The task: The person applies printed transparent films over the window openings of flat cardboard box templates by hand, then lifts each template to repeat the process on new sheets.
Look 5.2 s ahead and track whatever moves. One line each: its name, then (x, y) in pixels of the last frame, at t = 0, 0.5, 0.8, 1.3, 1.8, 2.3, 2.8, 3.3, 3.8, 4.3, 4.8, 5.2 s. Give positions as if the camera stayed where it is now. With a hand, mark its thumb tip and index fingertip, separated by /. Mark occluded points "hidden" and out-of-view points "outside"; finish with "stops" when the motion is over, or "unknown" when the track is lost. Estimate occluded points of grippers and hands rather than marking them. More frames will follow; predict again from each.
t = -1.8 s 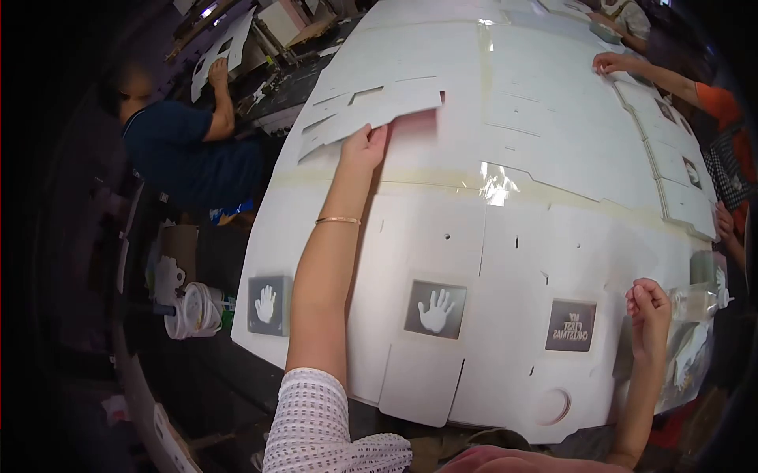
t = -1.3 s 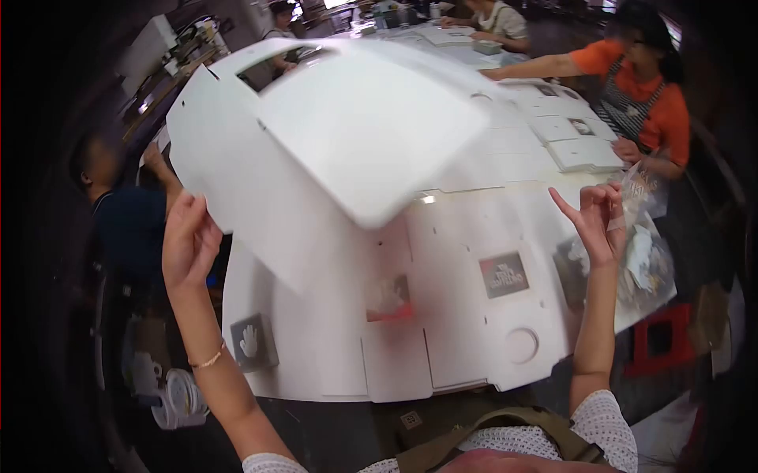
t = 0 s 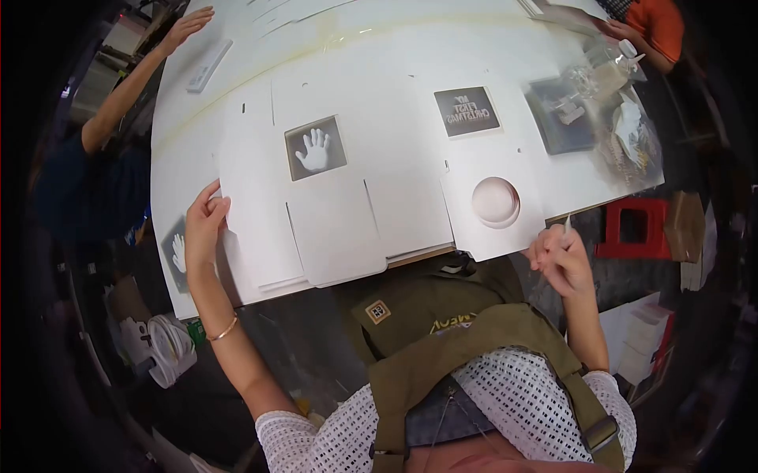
clear film with Christmas lettering: (566, 228) (537, 296) (529, 281) (490, 119) (469, 116) (464, 110) stops
clear film with handprint: (178, 253) (178, 253) (178, 253) (178, 253) (178, 253) (178, 253) (178, 253) (178, 253) (187, 253) (186, 230) (273, 187) (297, 150)
left hand: (231, 198)/(228, 183) (232, 205)/(226, 190) (233, 211)/(228, 196) (234, 198)/(224, 181) (427, 168)/(442, 146) (440, 173)/(452, 146) (444, 176)/(448, 148) (185, 214)/(171, 201) (167, 260)/(167, 261) (156, 240)/(163, 229) (238, 201)/(249, 194) (255, 172)/(255, 162)
right hand: (554, 252)/(552, 247) (542, 264)/(542, 261) (541, 255)/(540, 252) (532, 106)/(528, 102) (503, 103)/(499, 100) (502, 107)/(500, 102) (501, 105)/(500, 96) (520, 101)/(512, 95) (540, 117)/(535, 110) (396, 147)/(379, 138) (300, 150)/(292, 143) (318, 106)/(320, 109)

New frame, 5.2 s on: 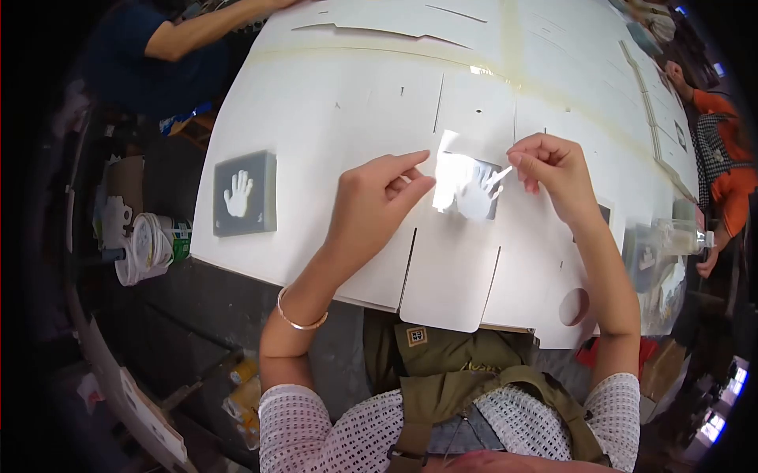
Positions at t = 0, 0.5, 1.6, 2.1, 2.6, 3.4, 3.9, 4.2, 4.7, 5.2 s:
left hand: (427, 180)/(427, 166) (417, 231)/(418, 216) (419, 232)/(423, 218) (369, 203)/(355, 172) unknown
right hand: (516, 157)/(515, 160) (502, 150)/(502, 154) (499, 155)/(497, 158) (647, 189)/(669, 161) unknown

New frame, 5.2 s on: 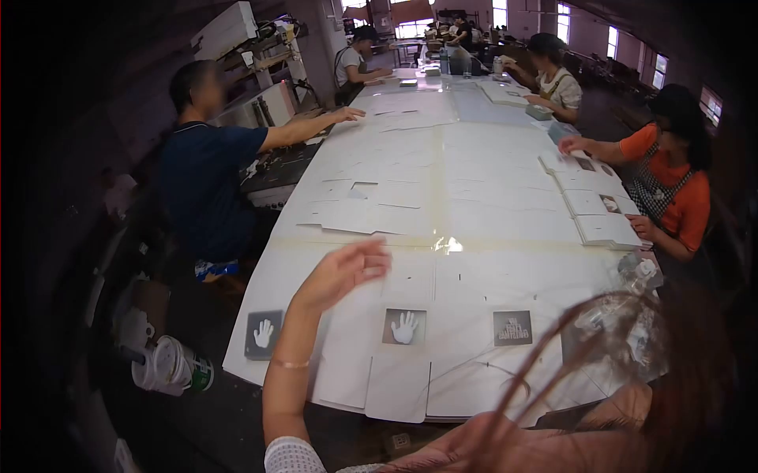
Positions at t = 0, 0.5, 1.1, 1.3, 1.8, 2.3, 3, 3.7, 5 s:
white cardboard box template: (365, 205) (367, 202) (417, 280) (440, 316) (441, 347) stops
clear film with Christmas lettering: hidden hidden hidden hidden (581, 330) (581, 330) (586, 328) (586, 326) (546, 325)
left hand: (353, 272)/(372, 262) (349, 209)/(352, 206) (310, 277)/(321, 259) (321, 302)/(327, 290) (327, 320)/(328, 309) (332, 321)/(327, 309) (317, 312)/(325, 311) stops
right hand: (606, 431)/(616, 410) (571, 366)/(560, 355) (575, 289)/(562, 285) (579, 358)/(580, 338) (542, 408)/(549, 382) (542, 408)/(551, 380) (603, 319)/(607, 322) (608, 320)/(610, 322) (577, 315)/(576, 315)

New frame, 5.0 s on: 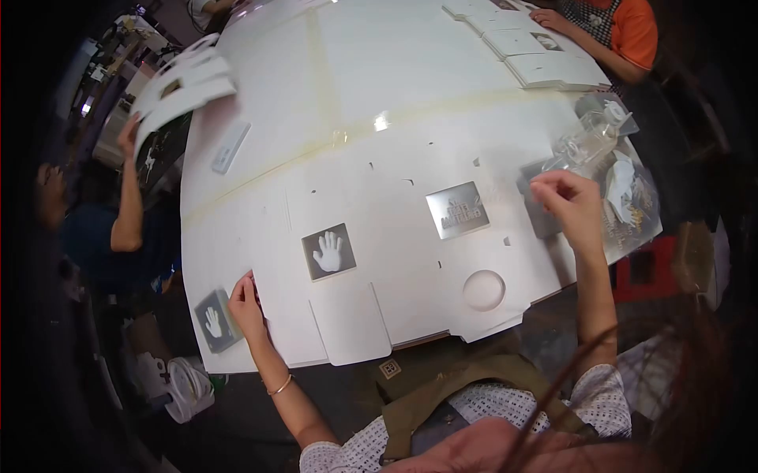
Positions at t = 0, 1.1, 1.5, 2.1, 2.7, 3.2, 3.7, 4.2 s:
clear film with Christmas lettering: (497, 207) (458, 207) (457, 208) stops
clear film with handprint: (213, 322) (213, 322) (213, 322) (213, 322) (218, 319) (215, 320) (225, 320) (320, 252)
left hand: (248, 279)/(253, 273) (248, 281)/(250, 274) (247, 280)/(251, 274) (225, 292)/(226, 284) (206, 317)/(201, 319) (196, 325)/(197, 324) (191, 322)/(202, 311) (267, 285)/(268, 272)
right hand: (538, 186)/(536, 185) (487, 199)/(485, 197) (489, 200)/(488, 199) (494, 198)/(490, 177) (487, 215)/(484, 213) (421, 254)/(411, 251) (361, 276)/(349, 263) (338, 218)/(336, 219)

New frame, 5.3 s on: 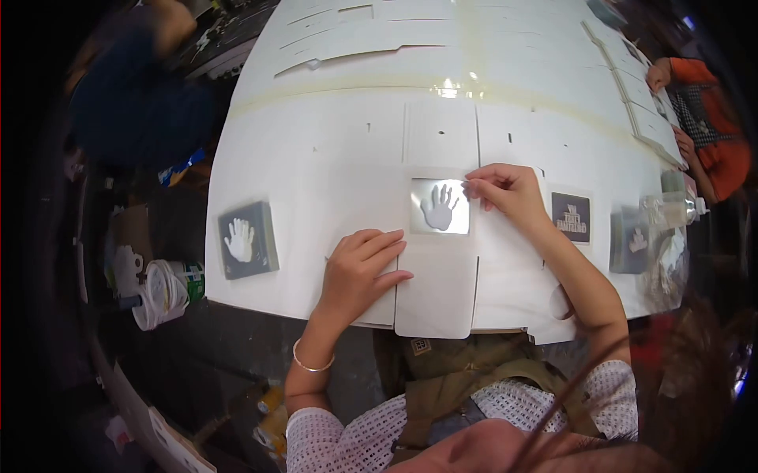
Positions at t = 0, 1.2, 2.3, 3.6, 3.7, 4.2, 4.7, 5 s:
white cardboard box template: (361, 35) (367, 24) (513, 212) (476, 232) stops
left hand: (406, 274)/(401, 246) (351, 36)/(360, 34) (232, 265)/(277, 168) (324, 200)/(320, 191) (325, 201)/(319, 192) (336, 206)/(327, 204) (313, 199)/(323, 198) (314, 200)/(322, 197)
right hand: (477, 183)/(470, 179) (596, 207)/(591, 202) (623, 247)/(589, 238) (599, 240)/(599, 229) (599, 242)/(601, 229) (654, 244)/(660, 239) (647, 230)/(650, 238) (670, 233)/(671, 232)

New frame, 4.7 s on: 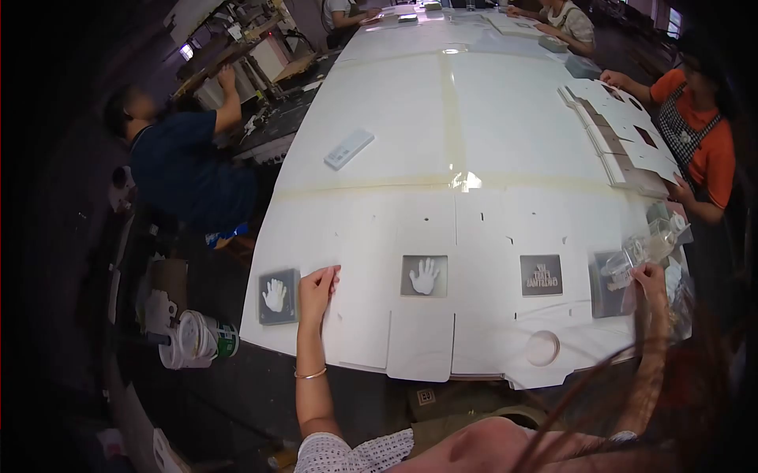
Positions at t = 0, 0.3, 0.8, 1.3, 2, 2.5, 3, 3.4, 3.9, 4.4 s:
clear film with Christmas lettering: (616, 278) (618, 277) (559, 280) (548, 276) (542, 277) stops
clear film with handprint: (276, 296) (276, 296) (276, 296) (276, 296) (276, 296) (276, 296) (276, 296) (276, 293) (278, 296) (376, 292)
left hand: (332, 269)/(340, 270) (333, 270)/(340, 269) (329, 270)/(336, 269) (328, 270)/(335, 268) (328, 270)/(333, 268) (326, 270)/(333, 268) (257, 284)/(246, 275) (257, 284)/(254, 284) (253, 287)/(250, 285) (341, 291)/(343, 287)
right hand: (634, 270)/(638, 277) (652, 264)/(653, 263) (588, 271)/(586, 270) (570, 271)/(568, 270) (567, 274)/(565, 271) (566, 277)/(566, 273) (584, 275)/(587, 258) (581, 302)/(580, 294) (559, 316)/(554, 310) (438, 294)/(428, 277)

